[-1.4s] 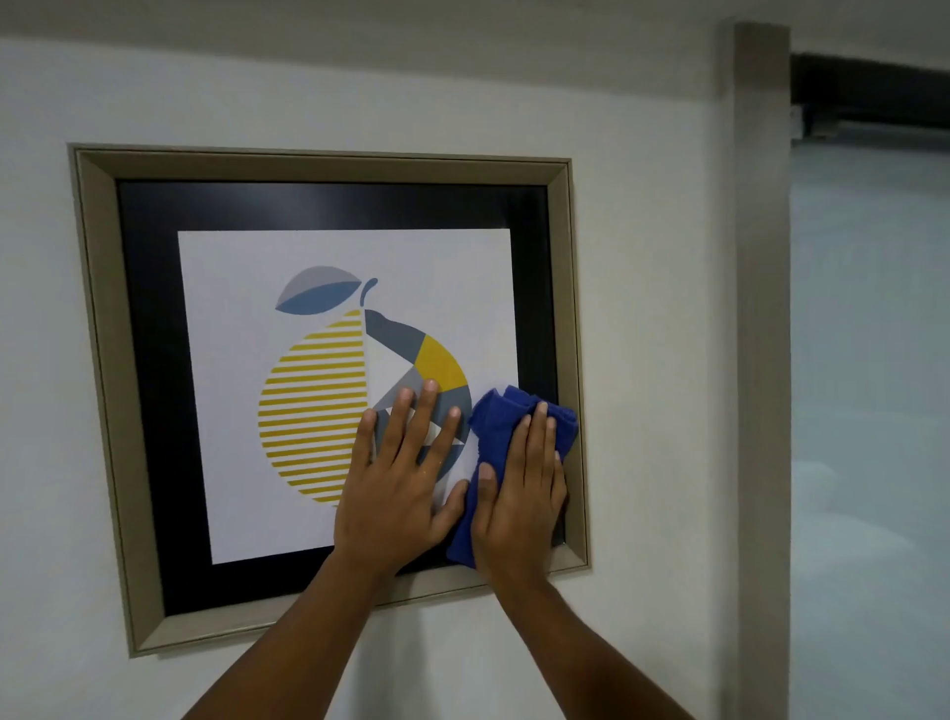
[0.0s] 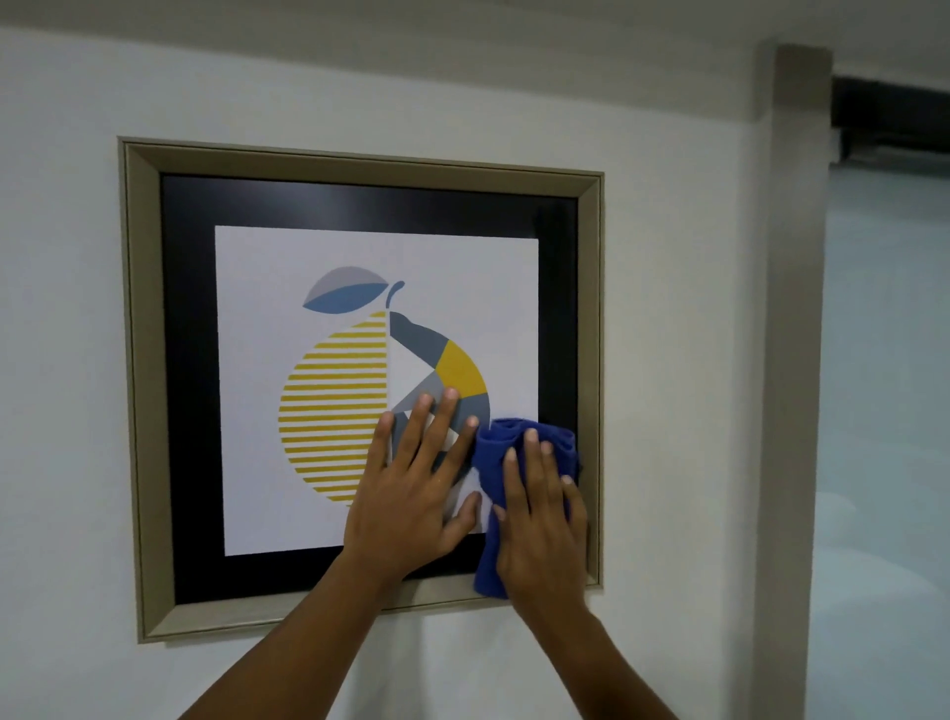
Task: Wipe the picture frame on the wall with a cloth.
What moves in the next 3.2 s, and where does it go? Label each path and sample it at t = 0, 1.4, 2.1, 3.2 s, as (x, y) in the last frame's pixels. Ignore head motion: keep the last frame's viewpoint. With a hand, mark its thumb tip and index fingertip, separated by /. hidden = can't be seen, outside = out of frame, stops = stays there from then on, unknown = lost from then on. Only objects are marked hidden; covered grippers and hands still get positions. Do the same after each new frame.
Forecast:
blue cloth: (522, 497) (564, 402) (545, 497) (740, 704)
left hand: (477, 483)/(467, 411) (473, 496)/(467, 417) (484, 496)/(472, 415) outside/(676, 667)
right hand: (505, 504)/(523, 446) (563, 418)/(565, 358) (540, 517)/(557, 459) outside/(744, 661)

